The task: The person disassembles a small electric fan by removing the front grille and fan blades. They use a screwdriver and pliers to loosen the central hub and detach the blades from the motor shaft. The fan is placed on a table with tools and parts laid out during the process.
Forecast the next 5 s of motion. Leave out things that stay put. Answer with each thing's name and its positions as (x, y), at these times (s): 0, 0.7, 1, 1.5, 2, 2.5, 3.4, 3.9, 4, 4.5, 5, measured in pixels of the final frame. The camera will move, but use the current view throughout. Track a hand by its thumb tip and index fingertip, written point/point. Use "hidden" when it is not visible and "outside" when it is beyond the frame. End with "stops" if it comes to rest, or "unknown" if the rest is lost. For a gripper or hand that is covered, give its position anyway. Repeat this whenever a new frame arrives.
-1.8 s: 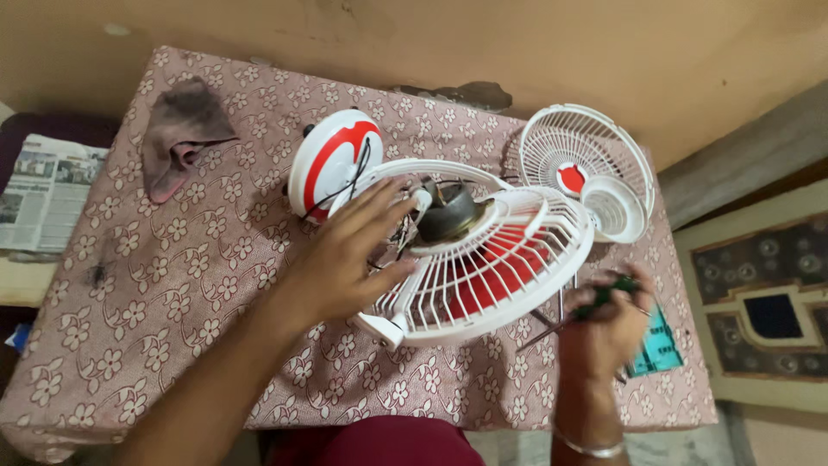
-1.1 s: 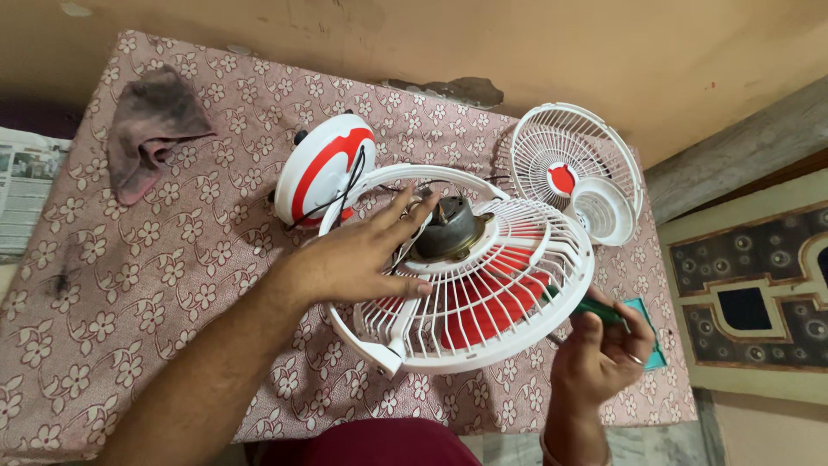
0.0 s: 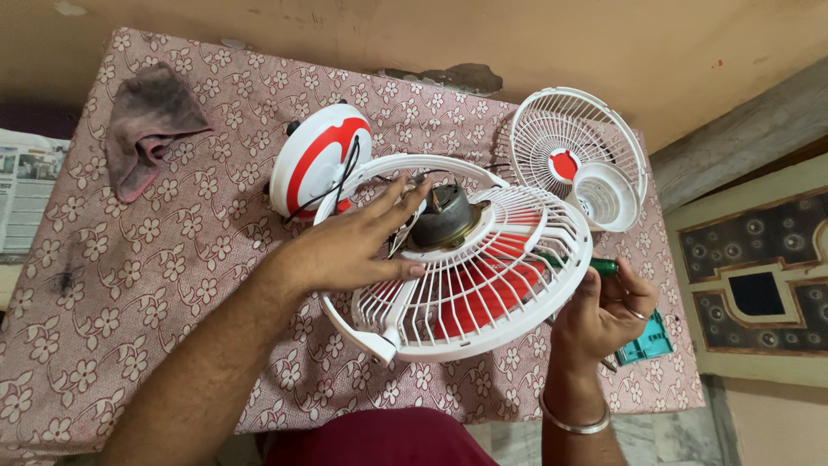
white table fan with red blades: (446, 243) (443, 239) (439, 240) (439, 240) (440, 241) (438, 242) (445, 250) (443, 247) (442, 245) (413, 132) (411, 155)
green-handled screwdriver: (577, 263) (573, 255) (564, 261) (564, 249) (566, 252) (565, 253) (611, 319) (586, 302) (589, 301) (594, 314) (594, 314)
left hand: (420, 275)/(427, 181) (434, 243)/(418, 151) (453, 227)/(442, 182) (453, 224)/(444, 184) (453, 226)/(443, 183) (453, 225)/(440, 184) (454, 228)/(444, 186) (451, 227)/(443, 181) (449, 224)/(442, 181) (433, 140)/(455, 132) (428, 131)/(448, 121)
right hand: (595, 273)/(621, 267) (576, 260)/(612, 255) (561, 258)/(603, 261) (561, 253)/(603, 237) (553, 250)/(609, 253) (551, 255)/(607, 250) (627, 330)/(643, 348) (586, 310)/(602, 315) (587, 312)/(608, 314) (555, 321)/(570, 314) (496, 275)/(515, 248)

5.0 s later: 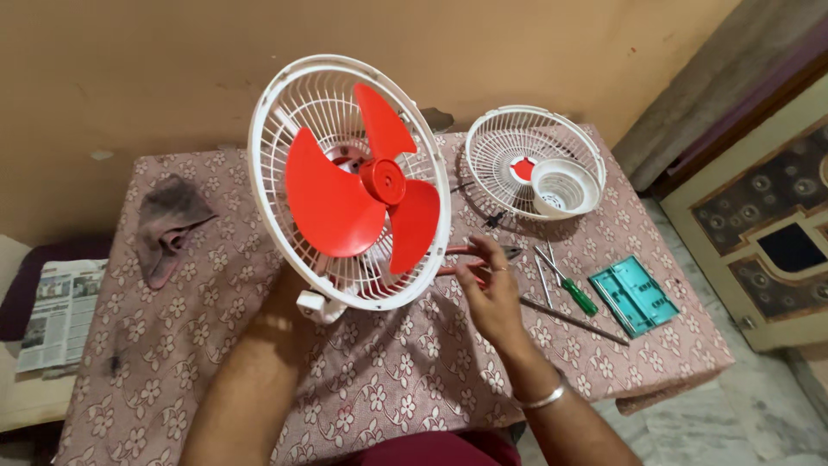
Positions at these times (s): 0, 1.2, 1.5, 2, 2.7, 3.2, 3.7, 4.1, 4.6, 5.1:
white table fan with red blades: (347, 184) (376, 195) (392, 208) (386, 213) (367, 207) (363, 210) (362, 213) (365, 216) stops
left hand: (351, 160)/(373, 149) (342, 187)/(349, 174) (353, 202)/(354, 191) (349, 203)/(346, 185) (330, 188)/(323, 171) (325, 189)/(331, 177) (336, 186)/(336, 194) (335, 195)/(338, 195) (333, 192)/(337, 192) (340, 194)/(342, 189)
right hand: (456, 266)/(470, 239) (394, 177)/(408, 131) (421, 184)/(425, 147) (415, 195)/(411, 176) (399, 193)/(405, 163) (391, 222)/(382, 167) (390, 232)/(379, 178) (402, 182)/(396, 206) (415, 235)/(391, 180) (415, 205)/(416, 164)

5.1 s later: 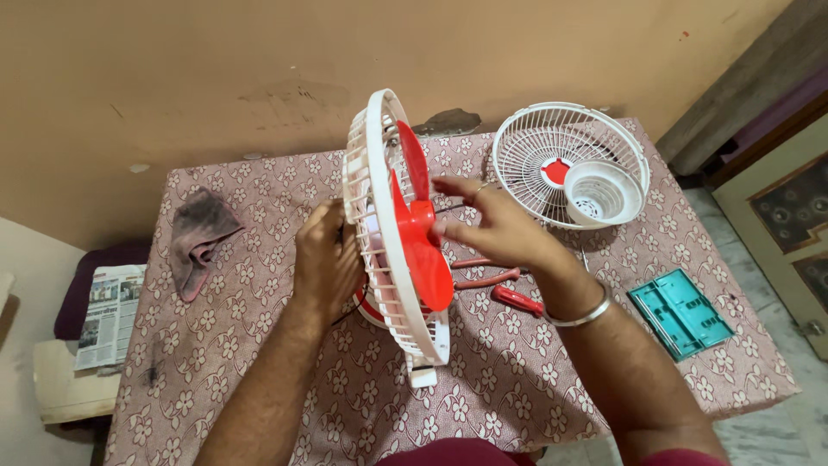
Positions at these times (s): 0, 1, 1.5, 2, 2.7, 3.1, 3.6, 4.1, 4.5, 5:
white table fan with red blades: (391, 237) (392, 238) (393, 237) (390, 238) (429, 230) (411, 234) (403, 231) (393, 233) stops
left hand: (361, 214)/(363, 209) (362, 211)/(361, 207) (366, 213)/(360, 203) (333, 223)/(331, 183) (392, 214)/(376, 188) (368, 212)/(357, 190) (353, 220)/(349, 190) (340, 225)/(340, 193) (340, 229)/(337, 196) (345, 232)/(343, 195)
right hand: (437, 225)/(436, 182) (429, 206)/(430, 233) (434, 204)/(424, 231) (438, 204)/(433, 233) (434, 209)/(417, 208) (426, 213)/(408, 213) (427, 206)/(409, 209) (428, 204)/(416, 225) (434, 205)/(420, 229) (434, 208)/(425, 230)

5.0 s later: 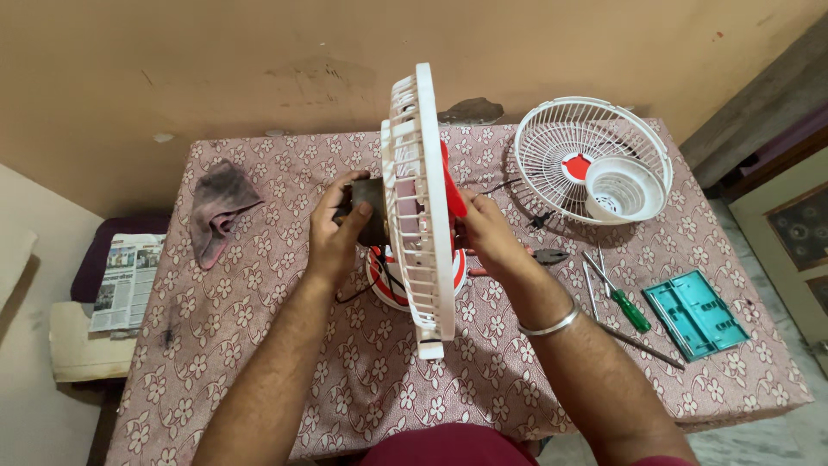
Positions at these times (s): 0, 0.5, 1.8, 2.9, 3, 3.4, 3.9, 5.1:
left hand: (365, 208)/(364, 174) (364, 210)/(365, 177) (349, 213)/(336, 178) (338, 231)/(304, 181) (339, 234)/(303, 182) (344, 238)/(306, 181) (361, 263)/(352, 157) (400, 286)/(373, 176)
right hand: (454, 194)/(442, 215) (459, 192)/(441, 208) (492, 300)/(493, 286) (503, 312)/(488, 294) (504, 310)/(493, 294) (502, 286)/(493, 274) (475, 251)/(477, 228) (434, 210)/(433, 172)

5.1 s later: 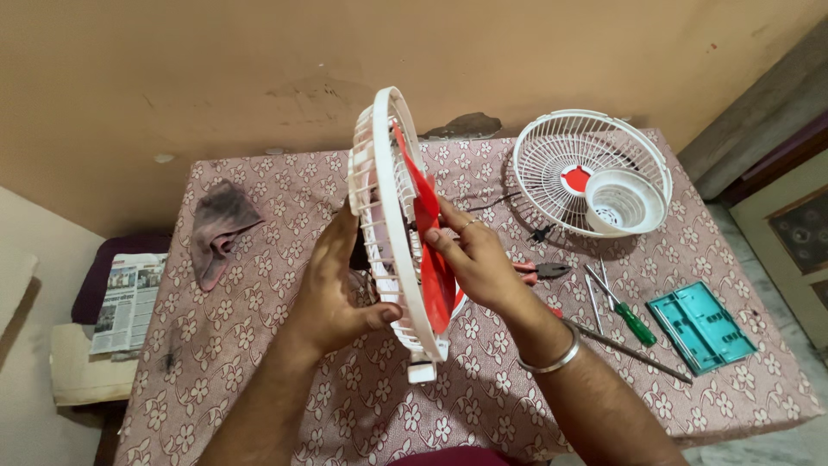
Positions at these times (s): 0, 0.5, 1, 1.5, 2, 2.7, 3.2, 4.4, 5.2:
white table fan with red blades: (395, 236) (393, 235) (398, 230) (415, 231) (422, 228) (424, 226) (414, 219) (411, 234) (421, 231)
green-handled screwdriver: (620, 308) (620, 308) (620, 308) (613, 306) (536, 348) (485, 336) (497, 284) (518, 348) (502, 304)
left hand: (393, 315)/(366, 199) (384, 315)/(350, 192) (397, 313)/(365, 198) (418, 321)/(391, 205) (409, 306)/(386, 189) (414, 304)/(395, 201) (416, 305)/(399, 206) (410, 306)/(395, 207) (411, 296)/(382, 184)
right hand: (429, 231)/(428, 192) (431, 239)/(433, 188) (446, 246)/(442, 188) (622, 306)/(636, 291) (542, 364)/(532, 352) (493, 347)/(484, 344) (441, 311)/(481, 261) (516, 357)/(513, 364) (501, 306)/(507, 282)

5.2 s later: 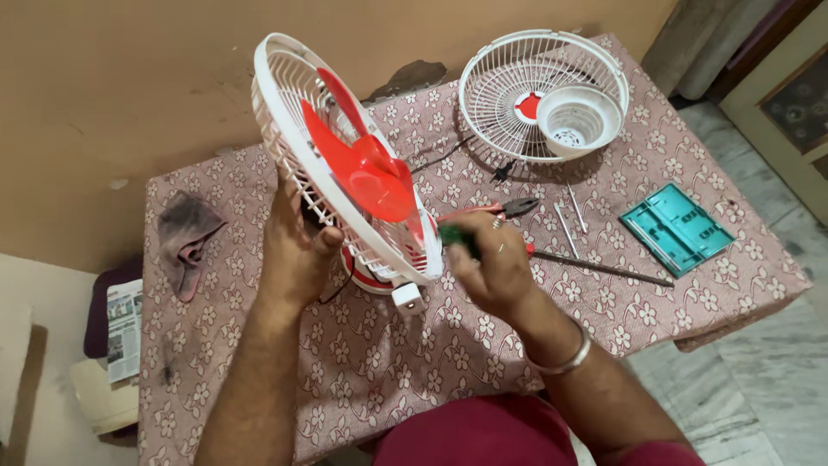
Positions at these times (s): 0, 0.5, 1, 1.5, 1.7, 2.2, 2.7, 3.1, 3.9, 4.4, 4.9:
white table fan with red blades: (345, 181) (345, 177) (358, 178) (366, 178) (371, 182) (342, 205) (350, 205) (352, 206) (362, 193) (352, 199) (365, 195)
green-handled screwdriver: (446, 234) (387, 152) (472, 259) (443, 232) (449, 232) (454, 245) (467, 230) (500, 207) (466, 174) (472, 176) (480, 174)
left hand: (333, 240)/(301, 145) (339, 246)/(322, 164) (355, 255)/(324, 173) (369, 261)/(326, 188) (391, 259)/(333, 187) (365, 302)/(348, 266) (388, 313)/(359, 261) (412, 299)/(375, 241) (415, 298)/(369, 225) (354, 251)/(343, 233) (365, 225)/(354, 199)
right hand: (448, 237)/(446, 212) (381, 183)/(391, 161) (481, 281)/(493, 265) (446, 254)/(459, 241) (452, 253)/(464, 241) (463, 266)/(473, 249) (475, 250)/(464, 226) (496, 224)/(498, 197) (455, 228)/(472, 151) (456, 227)/(471, 157) (464, 222)/(479, 159)

